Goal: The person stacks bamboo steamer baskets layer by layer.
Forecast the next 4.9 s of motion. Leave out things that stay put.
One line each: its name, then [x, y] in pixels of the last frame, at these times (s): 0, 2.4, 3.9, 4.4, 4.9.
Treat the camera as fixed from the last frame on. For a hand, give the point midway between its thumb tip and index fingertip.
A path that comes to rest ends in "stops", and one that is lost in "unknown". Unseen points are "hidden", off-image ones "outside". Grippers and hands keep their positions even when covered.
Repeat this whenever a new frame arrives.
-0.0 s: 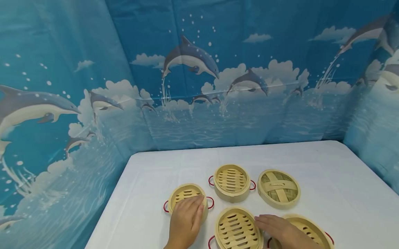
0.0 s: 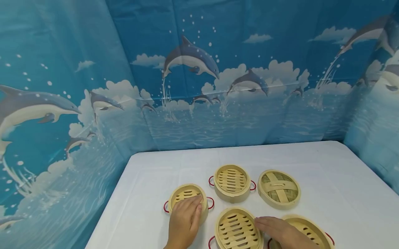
bamboo steamer basket with red handles: [239, 233] [236, 229] [194, 190] [193, 191] [191, 194]
left hand: [208, 201] [172, 201] stops
right hand: [263, 237] outside [199, 210] [198, 211] [197, 214]

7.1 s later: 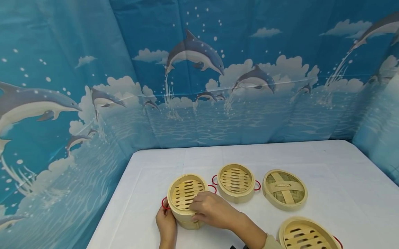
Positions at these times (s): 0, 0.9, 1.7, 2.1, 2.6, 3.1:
right hand: [198, 218] [198, 217] [198, 217] [197, 218] [222, 205] [289, 229]

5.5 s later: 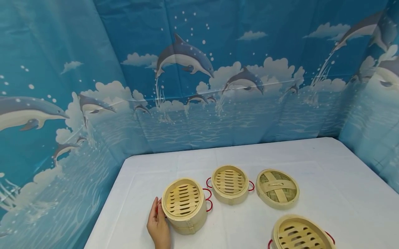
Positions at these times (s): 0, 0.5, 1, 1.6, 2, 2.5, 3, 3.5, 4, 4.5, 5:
bamboo steamer basket with red handles: hidden hidden [262, 182] [213, 182] [192, 188] [186, 191] [183, 193] stops

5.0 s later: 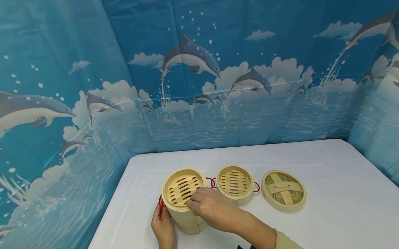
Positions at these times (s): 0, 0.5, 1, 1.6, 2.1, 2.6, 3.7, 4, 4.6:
left hand: [169, 201] [168, 200] [160, 200] [163, 198] stops
right hand: [198, 209] [199, 210] [198, 210] [196, 210] [207, 199] [248, 197] [248, 198] [248, 197] [247, 192]

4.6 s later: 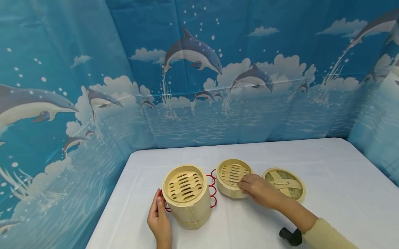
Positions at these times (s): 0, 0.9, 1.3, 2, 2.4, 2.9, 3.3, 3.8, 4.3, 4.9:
bamboo steamer basket with red handles: [234, 178] [227, 152] [204, 161] [189, 177] [185, 178] [183, 178] stops
right hand: [247, 189] [242, 166] [224, 176] [210, 189] [207, 191] [205, 191] [205, 192] [202, 192] [195, 196] [198, 194]

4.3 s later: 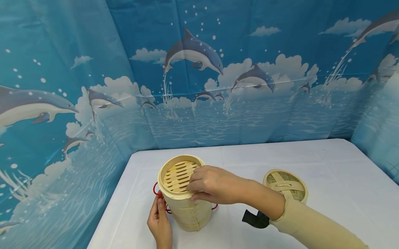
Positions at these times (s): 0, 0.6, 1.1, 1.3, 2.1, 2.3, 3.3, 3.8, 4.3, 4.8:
right hand: [195, 198] [199, 196] [200, 195] [199, 197] [198, 198] [201, 192] [272, 171] [282, 175] [282, 180] [283, 181]

